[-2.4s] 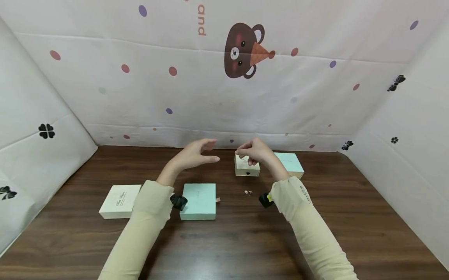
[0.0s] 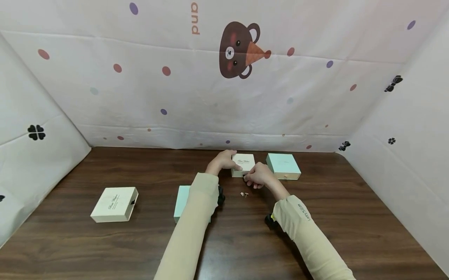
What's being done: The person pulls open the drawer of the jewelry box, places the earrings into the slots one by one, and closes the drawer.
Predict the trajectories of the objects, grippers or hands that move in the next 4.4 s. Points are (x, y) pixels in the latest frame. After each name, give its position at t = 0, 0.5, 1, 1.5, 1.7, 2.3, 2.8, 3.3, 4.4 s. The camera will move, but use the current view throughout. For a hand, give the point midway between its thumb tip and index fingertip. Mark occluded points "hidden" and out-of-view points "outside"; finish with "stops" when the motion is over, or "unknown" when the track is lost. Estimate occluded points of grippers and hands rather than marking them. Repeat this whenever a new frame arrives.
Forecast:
right hand: (247, 182) (247, 185) (247, 188) (248, 190) (248, 191) (249, 193) stops

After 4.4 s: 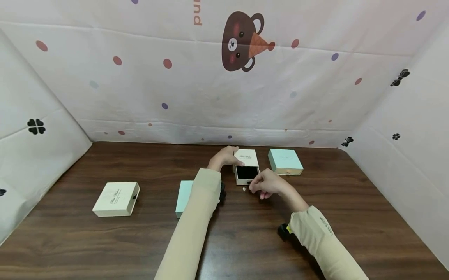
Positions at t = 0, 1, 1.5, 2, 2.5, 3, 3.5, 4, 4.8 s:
small stud earring: (250, 190) (251, 171) (252, 171) (250, 172) stops
right hand: (252, 191) (253, 173) (254, 172) (251, 174) (251, 176) (253, 176) (251, 176) (252, 186) (246, 190)

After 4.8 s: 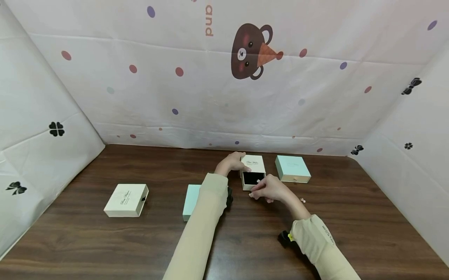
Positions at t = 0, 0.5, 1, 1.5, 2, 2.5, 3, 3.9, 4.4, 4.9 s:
small stud earring: (250, 195) (250, 196) (249, 197) (251, 196) (253, 195) (251, 185) (252, 179) stops
right hand: (252, 195) (251, 197) (251, 198) (253, 197) (256, 195) (254, 188) (255, 178) (251, 176) stops

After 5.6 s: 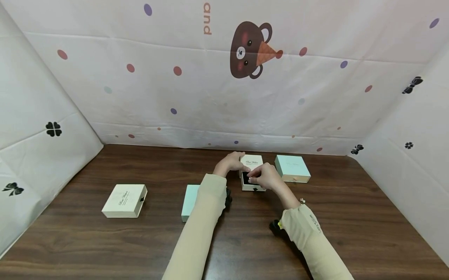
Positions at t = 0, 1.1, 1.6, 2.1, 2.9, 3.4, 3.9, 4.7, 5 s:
right hand: (250, 180) (251, 181) (250, 182) (252, 178) (266, 186) (267, 186) (266, 186) (265, 180) (264, 178)

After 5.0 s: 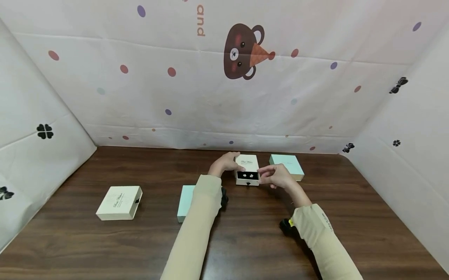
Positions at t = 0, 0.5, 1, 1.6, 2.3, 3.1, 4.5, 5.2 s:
mint jewelry box drawer: (297, 177) (297, 177) (297, 177) (297, 177) (297, 177) (297, 177) (284, 175) (285, 175)
right hand: (259, 178) (259, 175) (259, 174) (259, 174) (259, 173) (272, 166) (294, 182) (292, 183)

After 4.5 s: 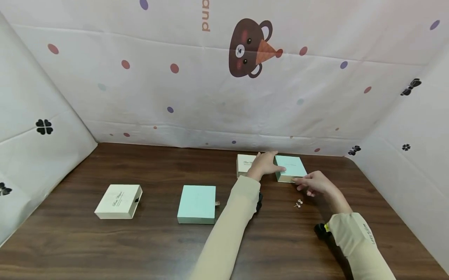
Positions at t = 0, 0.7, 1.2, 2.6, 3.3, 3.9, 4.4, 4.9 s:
right hand: (298, 184) (296, 186) (296, 188) (300, 199) (301, 202) (304, 207) stops

